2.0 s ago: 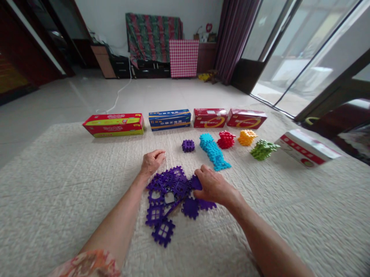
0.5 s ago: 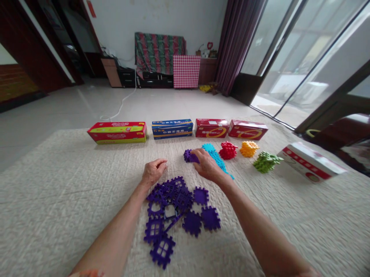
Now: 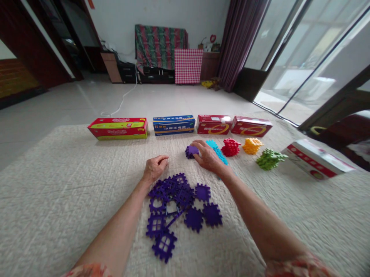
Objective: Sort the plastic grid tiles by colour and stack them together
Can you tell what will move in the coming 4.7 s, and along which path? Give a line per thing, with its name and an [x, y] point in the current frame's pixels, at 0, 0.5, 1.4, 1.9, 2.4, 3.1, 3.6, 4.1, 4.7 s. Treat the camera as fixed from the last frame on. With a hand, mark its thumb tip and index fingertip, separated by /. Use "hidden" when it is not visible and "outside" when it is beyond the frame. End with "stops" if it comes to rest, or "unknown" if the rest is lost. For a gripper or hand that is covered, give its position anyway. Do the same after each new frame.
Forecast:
solid purple tile: [202, 192] [202, 192] [202, 178] [198, 158] [193, 151] stops
purple window tile: hidden hidden hidden hidden hidden hidden hidden [183, 197] [195, 174]
right hand: [196, 155]/[190, 148] [204, 198]/[198, 188] [203, 184]/[200, 175] [201, 166]/[195, 155] [196, 158]/[189, 148] [197, 162]/[191, 149] [187, 187]/[185, 178] [183, 204]/[180, 195] [198, 169]/[194, 169]

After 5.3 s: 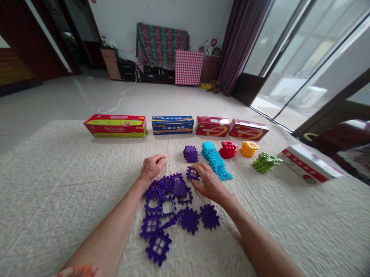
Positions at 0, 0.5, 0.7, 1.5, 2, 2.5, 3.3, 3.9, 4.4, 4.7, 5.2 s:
purple window tile: [193, 174] [191, 157] [192, 157] [191, 157] [191, 157] [191, 157] hidden hidden hidden hidden hidden
solid purple tile: [180, 189] [180, 189] [180, 189] [180, 189] [182, 190] [191, 179] [193, 159] stops
left hand: [164, 160]/[167, 158] [164, 161]/[167, 158] [164, 161]/[167, 158] [164, 160]/[167, 158] [164, 160]/[167, 158] [164, 160]/[167, 158] [164, 160]/[168, 158] [163, 159]/[167, 157] [164, 174]/[168, 170] stops
right hand: [195, 179]/[190, 167] [195, 166]/[189, 153] [196, 165]/[189, 152] [190, 185]/[183, 177] [185, 199]/[175, 185] [193, 187]/[187, 170] [196, 168]/[190, 154] [195, 174]/[188, 167] [208, 198]/[204, 190] [216, 222]/[209, 205] [211, 219]/[204, 210]

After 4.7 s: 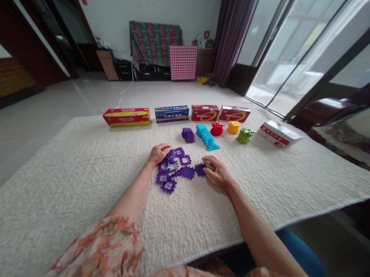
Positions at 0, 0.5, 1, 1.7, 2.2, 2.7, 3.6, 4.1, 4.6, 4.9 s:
solid purple tile: [201, 170] [201, 166] [202, 158] [192, 138] [190, 138] [190, 137] [190, 137] hidden hidden hidden
purple window tile: [179, 152] [179, 152] [179, 152] [179, 152] [179, 152] [180, 154] [181, 147] [191, 140] stops
left hand: [169, 149]/[171, 147] [169, 148]/[171, 147] [169, 148]/[171, 147] [170, 141]/[170, 140] stops
right hand: [206, 170]/[201, 161] [202, 168]/[198, 165] [201, 162]/[200, 151] [195, 144]/[190, 133] [193, 143]/[188, 133] [179, 158]/[175, 150] [184, 147]/[180, 147] [196, 140]/[190, 136] [195, 139]/[191, 132] [193, 141]/[192, 134]

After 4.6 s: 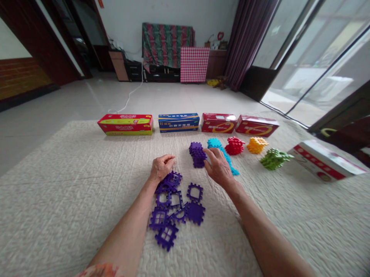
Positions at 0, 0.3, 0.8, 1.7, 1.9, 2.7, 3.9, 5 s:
purple cut-out tile: [174, 179] [174, 179] [174, 179] [174, 179] [174, 179] [179, 177] [198, 181] [201, 164]
left hand: [173, 161]/[176, 158] [174, 161]/[175, 158] [174, 160]/[175, 158] [172, 159]/[173, 156] [172, 162]/[173, 159] [173, 169]/[177, 168] stops
right hand: [206, 161]/[202, 151] [204, 164]/[203, 154] [195, 166]/[201, 150] [197, 166]/[201, 151] [202, 177]/[198, 167] [180, 179]/[179, 170] [205, 186]/[198, 174] [206, 172]/[200, 159]

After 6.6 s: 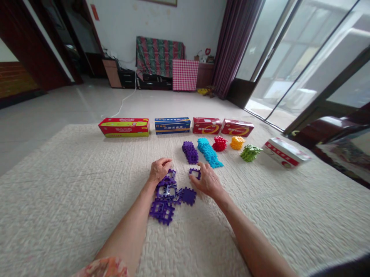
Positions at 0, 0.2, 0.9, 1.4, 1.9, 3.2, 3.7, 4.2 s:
purple square frame tile: [195, 174] [192, 174] [195, 158] [195, 159] [194, 160] [194, 160] hidden hidden
purple open frame tile: hidden hidden hidden hidden [173, 176] [181, 172] [184, 173] [186, 174]
purple window tile: hidden hidden hidden hidden [165, 174] [175, 165] [174, 161] [173, 160]
left hand: [170, 163]/[172, 162] [170, 163]/[172, 162] [169, 163]/[172, 161] [169, 163]/[172, 162] [167, 160]/[169, 159] [175, 168]/[179, 164] [173, 165]/[177, 160] [172, 164]/[174, 159]
right hand: [192, 175]/[196, 166] [188, 175]/[193, 167] [192, 162]/[195, 151] [190, 162]/[196, 150] [177, 175]/[173, 170] [182, 171]/[179, 163] [186, 171]/[182, 164] [186, 172]/[183, 171]

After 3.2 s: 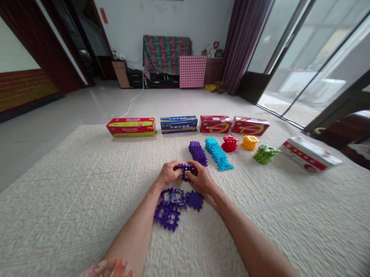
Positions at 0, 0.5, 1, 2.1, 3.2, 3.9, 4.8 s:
purple open frame tile: [187, 174] [191, 176] [193, 176] [201, 181] [202, 162] stops
bunch of purple tiles: [174, 205] [174, 205] [174, 205] [174, 205] [174, 205] [172, 207] [182, 207]
left hand: [182, 169]/[186, 165] [180, 166]/[184, 162] [178, 165]/[181, 160] [176, 165]/[180, 157] [176, 165]/[180, 157] [173, 172]/[175, 163] [180, 195]/[186, 189]
right hand: [189, 173]/[186, 164] [193, 173]/[189, 165] [193, 174]/[189, 173] [203, 185]/[196, 175] [204, 168]/[199, 155] [182, 228]/[181, 192] [184, 209]/[177, 194]

